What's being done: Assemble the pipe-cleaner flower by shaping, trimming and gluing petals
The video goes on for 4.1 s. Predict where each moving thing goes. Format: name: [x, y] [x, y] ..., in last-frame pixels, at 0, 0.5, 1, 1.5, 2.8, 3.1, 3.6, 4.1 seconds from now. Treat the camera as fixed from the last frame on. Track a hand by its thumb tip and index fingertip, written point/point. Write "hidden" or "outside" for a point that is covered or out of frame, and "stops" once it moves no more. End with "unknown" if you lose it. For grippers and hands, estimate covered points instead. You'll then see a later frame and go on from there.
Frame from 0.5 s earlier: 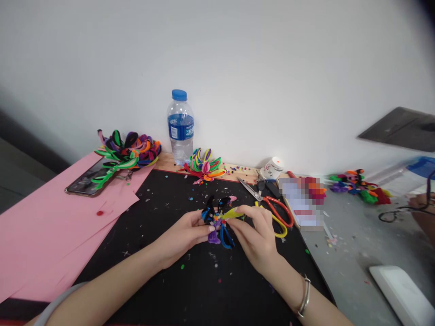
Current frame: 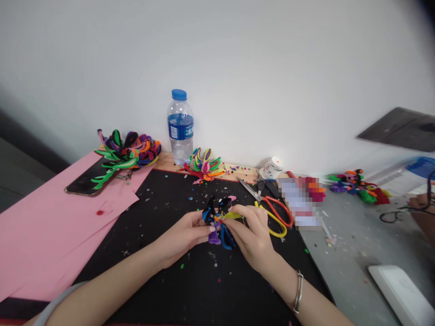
multicolored pipe-cleaner flower with black, blue and yellow petals: [218, 220] [217, 219] [216, 217] [215, 217] [190, 191] [192, 192] [207, 207] [220, 223]
left hand: [218, 229]/[224, 215] [218, 228]/[222, 218] [216, 226]/[221, 216] [217, 225]/[221, 216] [193, 200]/[193, 195] [196, 201]/[196, 194] [208, 215]/[211, 206] [220, 233]/[227, 222]
right hand: [233, 224]/[226, 219] [232, 225]/[225, 221] [232, 225]/[224, 222] [233, 225]/[224, 222] [251, 213]/[244, 213] [250, 216]/[246, 218] [254, 209]/[250, 211] [239, 224]/[232, 224]

